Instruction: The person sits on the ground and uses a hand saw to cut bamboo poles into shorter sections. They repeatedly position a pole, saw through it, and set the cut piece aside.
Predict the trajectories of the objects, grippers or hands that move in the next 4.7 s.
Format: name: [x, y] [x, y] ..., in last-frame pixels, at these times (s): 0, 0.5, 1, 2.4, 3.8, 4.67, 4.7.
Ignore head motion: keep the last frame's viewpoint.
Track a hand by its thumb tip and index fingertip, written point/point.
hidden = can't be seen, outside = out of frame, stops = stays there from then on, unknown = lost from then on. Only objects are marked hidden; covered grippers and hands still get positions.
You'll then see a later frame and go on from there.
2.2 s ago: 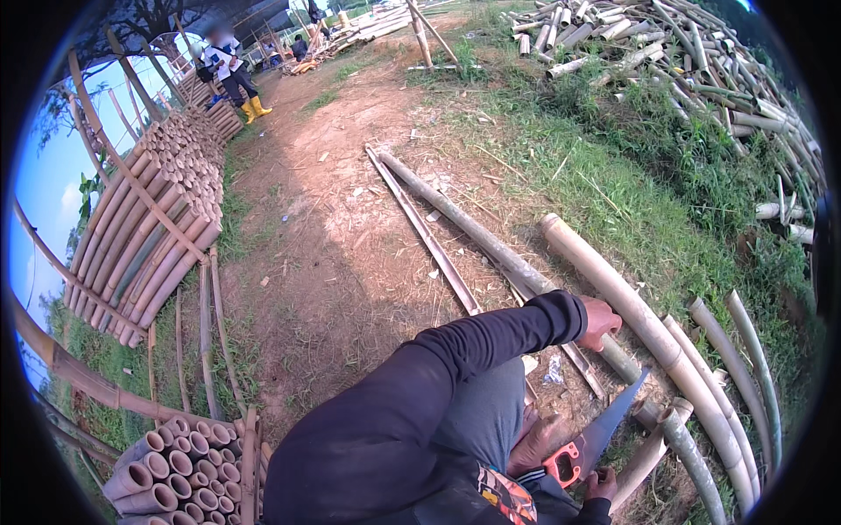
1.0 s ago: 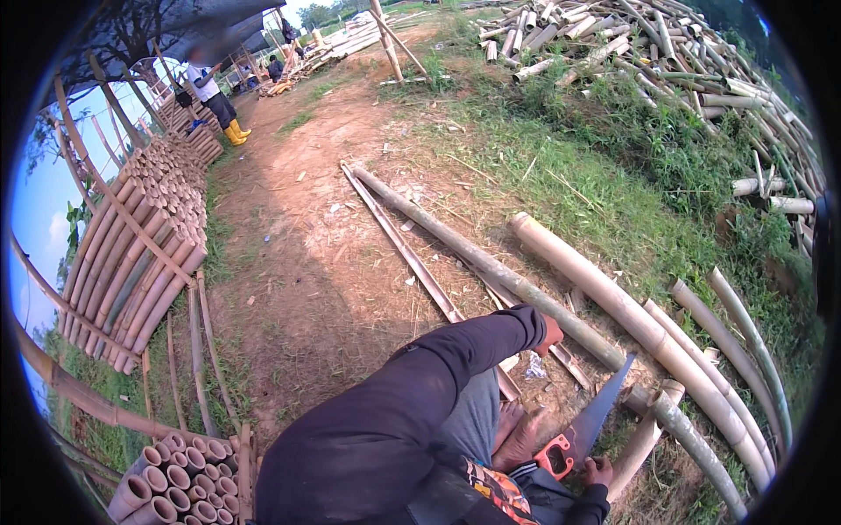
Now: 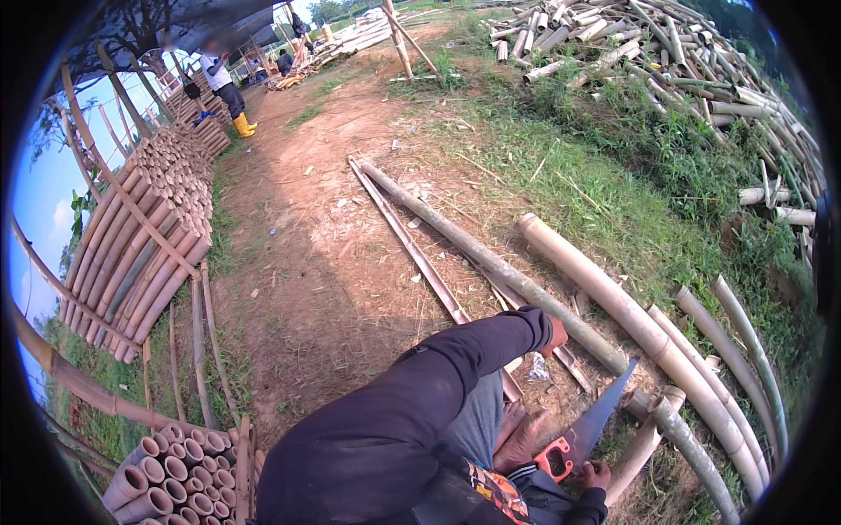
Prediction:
mottled green bamboo section: [497, 262] [497, 262] [497, 262] [471, 304] [594, 165] stops
long mottled green bamboo pole: [702, 465] [702, 465] [702, 465] [702, 465] [731, 458] [702, 444] [685, 426]
left hand: [543, 354]/[554, 344] [543, 354]/[554, 344] [543, 356]/[556, 341] [482, 297]/[480, 300] [631, 406]/[656, 383] [510, 245]/[541, 229] [478, 223]/[507, 206]
right hand: [586, 463]/[589, 463] [585, 463]/[588, 462] [582, 467]/[586, 466] [566, 435]/[587, 412] [542, 461]/[550, 457] [650, 472]/[639, 463] [669, 483]/[656, 471]

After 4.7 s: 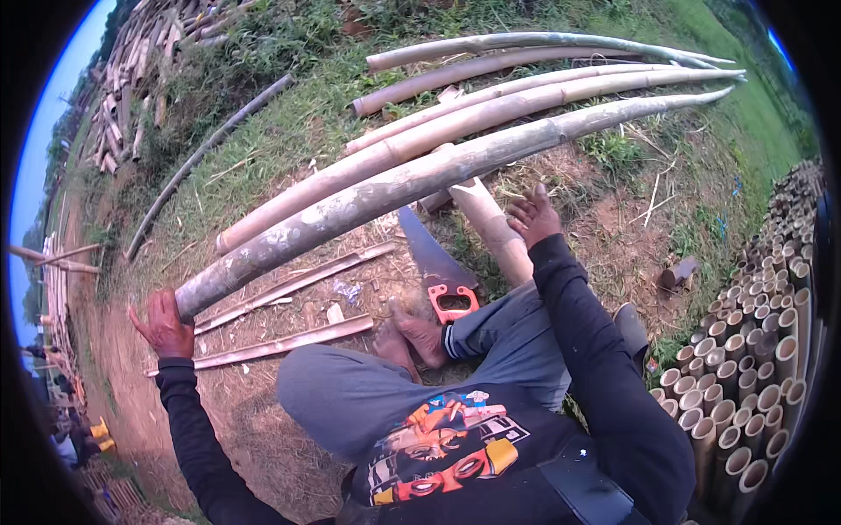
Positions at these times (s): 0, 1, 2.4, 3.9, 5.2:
long mottled green bamboo pole: [467, 159] [348, 228] [286, 248] stops
split tan bamboo strip: [263, 349] [263, 349] [201, 326] [204, 280] [214, 275]
left hand: [186, 313]/[174, 284] [191, 315]/[206, 305] [241, 297]/[247, 290] [334, 221]/[321, 212] [330, 220]/[320, 209]
right hand: [540, 185]/[521, 193] [390, 196]/[388, 207] [354, 277]/[332, 253] [404, 226]/[388, 206] [479, 295]/[474, 268]

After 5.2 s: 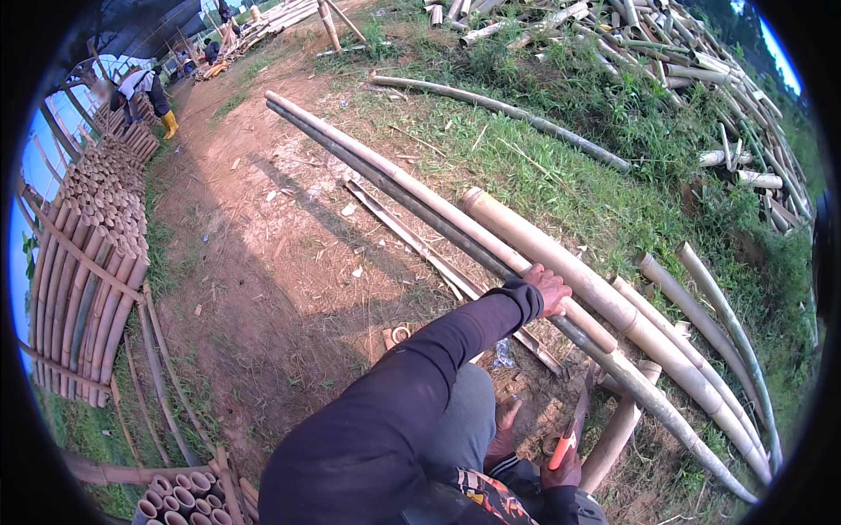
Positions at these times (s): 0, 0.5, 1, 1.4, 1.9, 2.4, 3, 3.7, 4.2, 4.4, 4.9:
hand saw with orange handle: [576, 423] [573, 422] [572, 420] [573, 422] [573, 419] [573, 421] [574, 423] [636, 415] [627, 395] [630, 390] [624, 396]
split tan bamboo strip: [449, 213] [450, 214] [451, 214] [448, 212] [448, 211] [449, 213] [451, 216] [510, 254] [518, 261] stops
right hand: [546, 464]/[566, 447] [545, 469]/[557, 459] [546, 468]/[556, 461] [543, 469]/[555, 461] [543, 470]/[555, 459] [543, 470]/[554, 460] [549, 467]/[565, 453] [582, 477]/[612, 465] [579, 421]/[605, 413] stops

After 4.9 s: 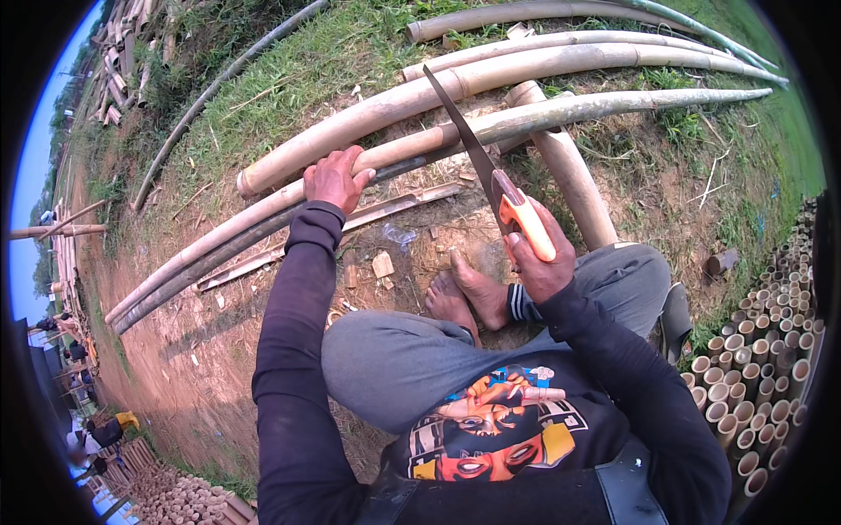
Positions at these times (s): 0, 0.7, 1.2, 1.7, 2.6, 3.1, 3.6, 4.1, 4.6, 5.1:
hand saw with orange handle: [490, 171] [499, 138] [562, 149] [560, 145] [559, 168] [552, 153] [538, 124] [572, 181] [544, 133] [527, 105]
long mottled green bamboo pole: [420, 160] [420, 160] [431, 143] [453, 139] [453, 135] [444, 138] [445, 137] [452, 138] stops
split tan bamboo strip: [272, 205] [268, 225] [306, 272] stops
left hand: [368, 171]/[356, 149] [368, 200]/[356, 171] [347, 211]/[335, 171] [379, 186]/[374, 157] [382, 182]/[376, 150] [383, 180]/[377, 154] [381, 189]/[364, 139] [356, 191]/[345, 167] stops
right hand: [507, 219]/[518, 180] [525, 191]/[536, 159] [585, 222]/[600, 189] [588, 220]/[600, 188] [588, 236]/[598, 211] [584, 217]/[591, 194] [563, 168]/[572, 156] [603, 237]/[601, 234] [573, 180]/[575, 179] [558, 148]/[560, 153]

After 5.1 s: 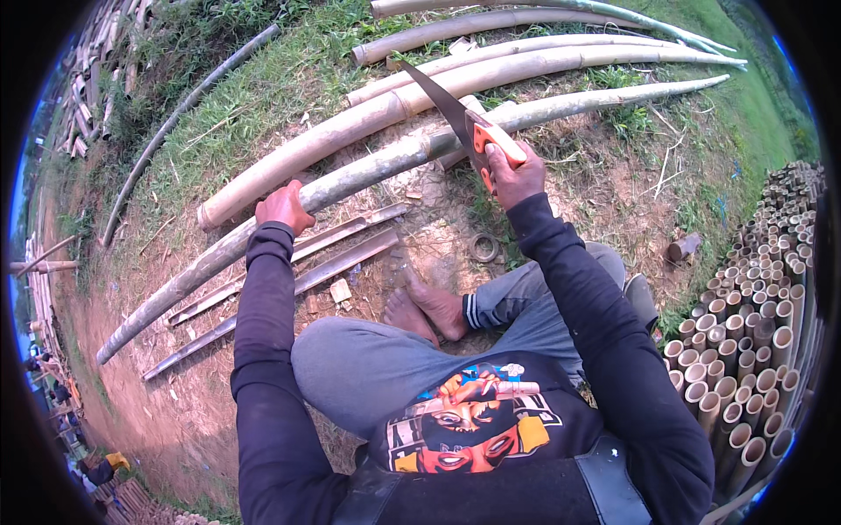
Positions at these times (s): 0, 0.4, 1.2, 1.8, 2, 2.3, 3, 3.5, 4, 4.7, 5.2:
hand saw with orange handle: [463, 121] [496, 177] [488, 159] [501, 181] [511, 206] [493, 169] [521, 228] [510, 205] [490, 169] [525, 233] [523, 229]
right hand: [496, 159]/[499, 164] [531, 224]/[531, 224] [520, 204]/[522, 205] [533, 235]/[535, 234] [542, 250]/[542, 248] [526, 216]/[528, 215] [550, 282]/[549, 276] [537, 260]/[539, 251] [522, 223]/[523, 216] [551, 289]/[552, 281] [550, 290]/[551, 285]

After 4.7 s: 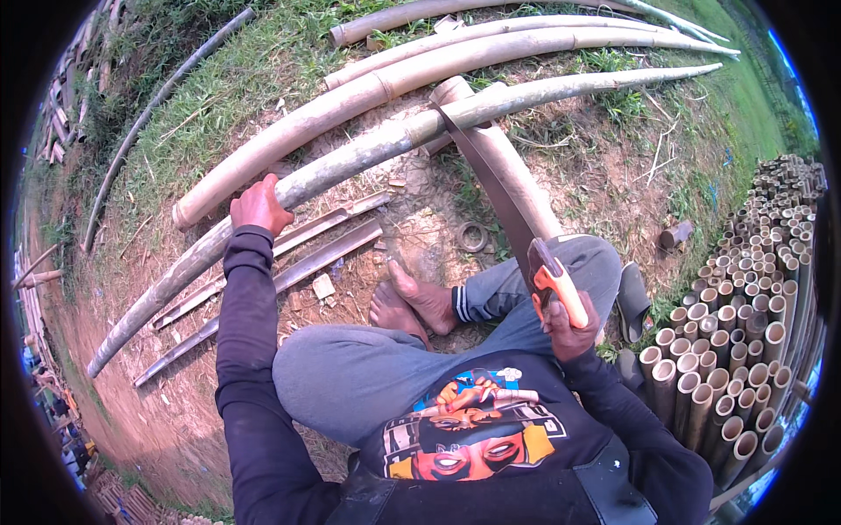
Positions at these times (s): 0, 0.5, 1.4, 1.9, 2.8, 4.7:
hand saw with orange handle: [519, 226] [517, 221] [455, 125] [447, 112] [487, 187] [436, 185]
long mottled green bamboo pole: [371, 147] [369, 148] [368, 152] [371, 149] [373, 154] [584, 84]
left hand: [286, 214]/[274, 190] [285, 214]/[274, 189] [285, 215]/[274, 187] [287, 216]/[276, 186] [294, 219]/[284, 190] [247, 322]/[239, 330]
right hand: [547, 286]/[547, 277] [546, 286]/[546, 280] [484, 174]/[485, 171] [475, 160]/[479, 157] [506, 240]/[511, 235] [492, 255]/[490, 225]

